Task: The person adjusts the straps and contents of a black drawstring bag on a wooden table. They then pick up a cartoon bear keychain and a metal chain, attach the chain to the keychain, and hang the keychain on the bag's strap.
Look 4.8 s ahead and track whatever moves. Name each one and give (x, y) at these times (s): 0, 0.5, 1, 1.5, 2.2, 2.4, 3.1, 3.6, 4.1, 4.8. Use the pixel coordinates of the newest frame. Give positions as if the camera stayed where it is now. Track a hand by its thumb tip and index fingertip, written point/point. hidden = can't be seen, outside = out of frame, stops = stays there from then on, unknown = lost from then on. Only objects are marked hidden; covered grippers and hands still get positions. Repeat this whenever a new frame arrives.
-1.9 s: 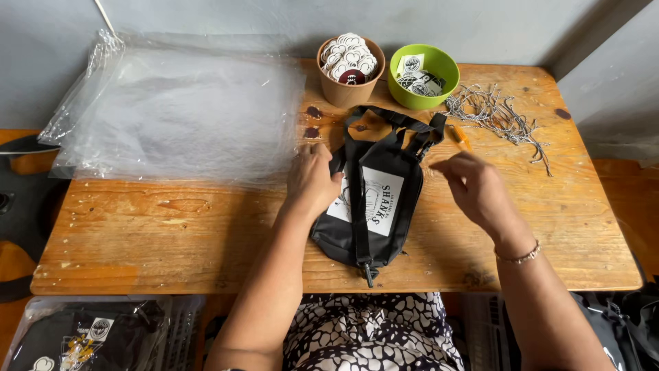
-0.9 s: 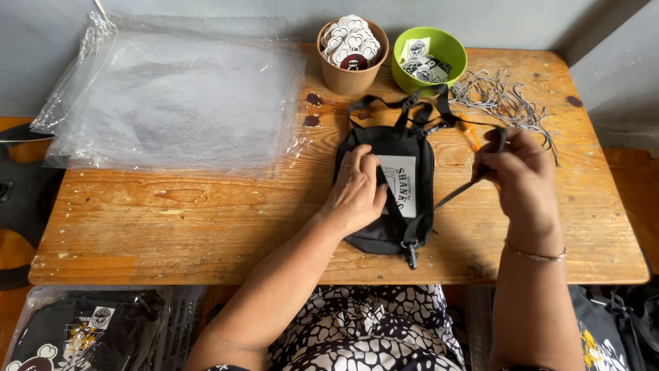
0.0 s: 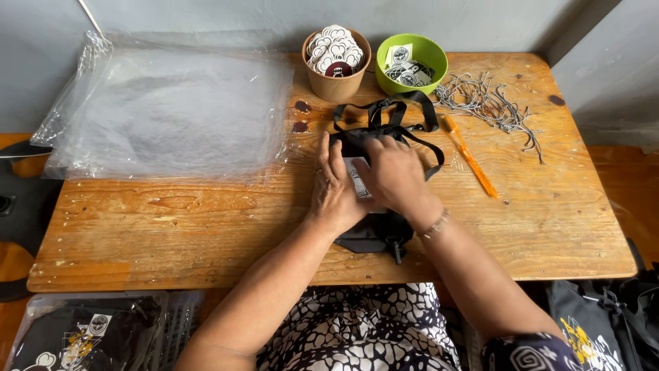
black bag with white printed patch and strap: (373, 191) (346, 186) (338, 186) (338, 187) (340, 186) (340, 185) (336, 183) stops
left hand: (378, 197)/(341, 140) (359, 192)/(320, 146) (382, 163)/(370, 149) (368, 152)/(367, 156) (361, 146)/(359, 148) (361, 145)/(359, 148) (356, 143)/(352, 146) (363, 149)/(358, 151) (363, 147)/(356, 152) (373, 123)/(345, 104)
right hand: (357, 165)/(366, 149) (479, 178)/(501, 186) (391, 138)/(376, 113) (410, 148)/(412, 136) (398, 156)/(395, 152) (386, 174)/(381, 174) (370, 175)/(368, 182) (376, 138)/(379, 132) (370, 146)/(370, 142) (364, 153)/(367, 146)

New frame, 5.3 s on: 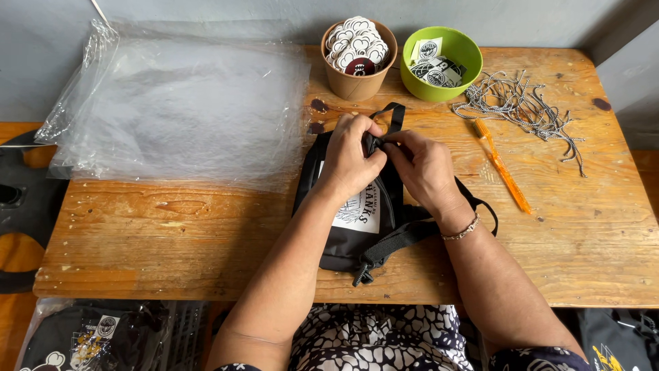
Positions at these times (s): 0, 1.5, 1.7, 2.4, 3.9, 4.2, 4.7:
black bag with white printed patch and strap: (349, 201) (352, 197) (354, 196) stops
left hand: (378, 154)/(379, 135) (416, 157)/(381, 121) (414, 178)/(379, 120) (392, 173)/(370, 173) (384, 159)/(368, 165) (393, 163)/(376, 168) (396, 171)/(378, 176)
right hand: (388, 145)/(385, 138) (430, 190)/(442, 151) (410, 245)/(406, 209) (469, 173)/(468, 173) (432, 212)/(422, 181) (423, 255)/(393, 196) (461, 174)/(452, 163)

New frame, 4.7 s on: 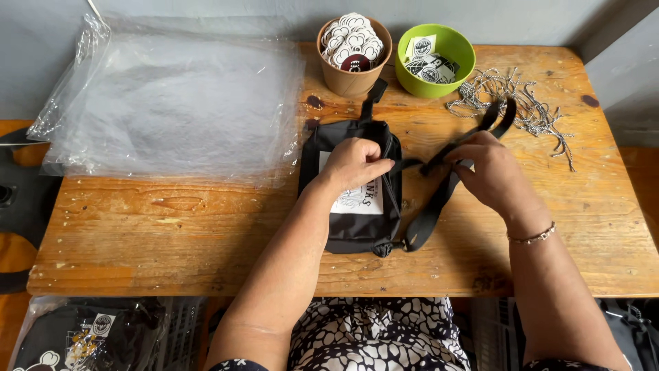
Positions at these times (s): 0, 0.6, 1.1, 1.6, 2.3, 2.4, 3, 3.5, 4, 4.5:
left hand: (391, 166)/(373, 171) (381, 163)/(360, 163) (386, 165)/(372, 167) (384, 165)/(372, 168) (391, 163)/(379, 169) (390, 159)/(377, 167) (389, 147)/(383, 138) (386, 145)/(384, 134) (381, 143)/(383, 133) (389, 155)/(392, 147)
right hand: (455, 169)/(446, 159) (470, 167)/(448, 152) (437, 160)/(437, 157) (424, 146)/(432, 138) (403, 162)/(399, 150) (396, 171)/(395, 163) (413, 155)/(403, 162) (389, 145)/(369, 149) (387, 183)/(385, 186) (384, 163)/(369, 191)

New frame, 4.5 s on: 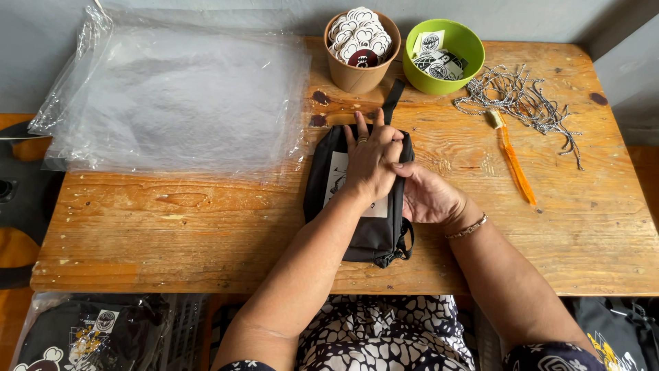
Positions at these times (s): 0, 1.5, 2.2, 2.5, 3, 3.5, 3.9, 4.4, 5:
black bag with white printed patch and strap: (359, 190) (364, 185) (368, 188) (372, 189) (374, 176) (373, 177) (370, 175) (367, 174) (362, 168)
left hand: (397, 152)/(399, 143) (416, 156)/(410, 132) (405, 140)/(416, 112) (403, 140)/(410, 116) (407, 154)/(402, 123) (406, 152)/(399, 124) (399, 155)/(393, 123) (395, 159)/(386, 126) (387, 151)/(370, 119)
right hand: (392, 159)/(376, 187) (430, 112)/(367, 134) (399, 166)/(380, 165) (398, 185)/(394, 168) (393, 160)/(390, 149) (421, 155)/(405, 155) (404, 160)/(405, 163) (395, 189)/(398, 157) (414, 181)/(414, 160)

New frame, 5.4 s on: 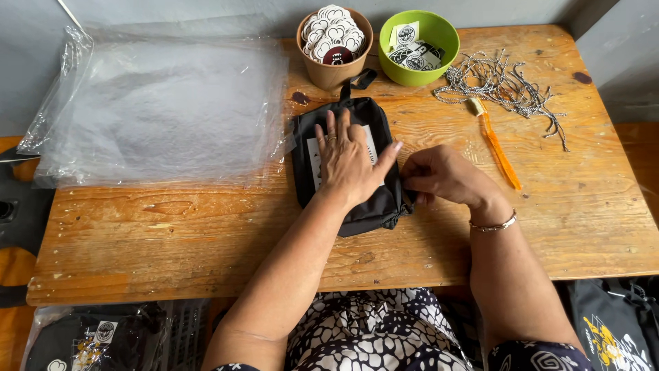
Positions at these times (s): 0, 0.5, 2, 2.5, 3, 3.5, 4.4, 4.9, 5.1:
black bag with white printed patch and strap: (345, 165) (342, 165) (353, 170) (353, 169) (353, 169) (351, 171) (340, 167) (335, 163) (331, 158)
left hand: (396, 142)/(364, 136) (381, 157)/(372, 161) (386, 163)/(367, 126) (373, 170)/(366, 126) (379, 169)/(367, 128) (373, 170)/(359, 133) (366, 172)/(350, 122) (363, 150)/(343, 121) (357, 149)/(340, 116)
right hand: (405, 188)/(403, 185) (392, 173)/(395, 164) (362, 161)/(375, 122) (354, 165)/(375, 127) (364, 157)/(375, 128) (360, 161)/(375, 131) (336, 161)/(349, 114) (357, 144)/(359, 107) (318, 216)/(337, 152)

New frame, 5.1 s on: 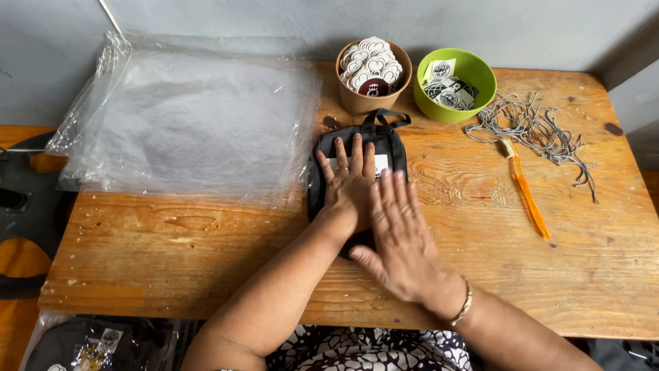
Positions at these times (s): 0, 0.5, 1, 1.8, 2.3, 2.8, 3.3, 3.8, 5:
black bag with white printed patch and strap: (359, 190) (357, 191) (357, 189) (355, 190) (357, 186) (399, 202) (398, 206) (394, 210) (376, 239)
left hand: (384, 181)/(369, 146) (384, 178)/(367, 145) (383, 181)/(368, 146) (381, 177)/(368, 144) (379, 176)/(368, 144) (394, 207)/(397, 153) (401, 203)/(374, 168) (392, 207)/(372, 169) (392, 175)/(395, 165)
right hand: (345, 251)/(369, 187) (344, 256)/(373, 192) (343, 257)/(371, 192) (347, 252)/(379, 190) (358, 251)/(375, 190) (380, 220)/(398, 177) (387, 203)/(394, 170) (418, 186)/(425, 152) (408, 199)/(416, 167)

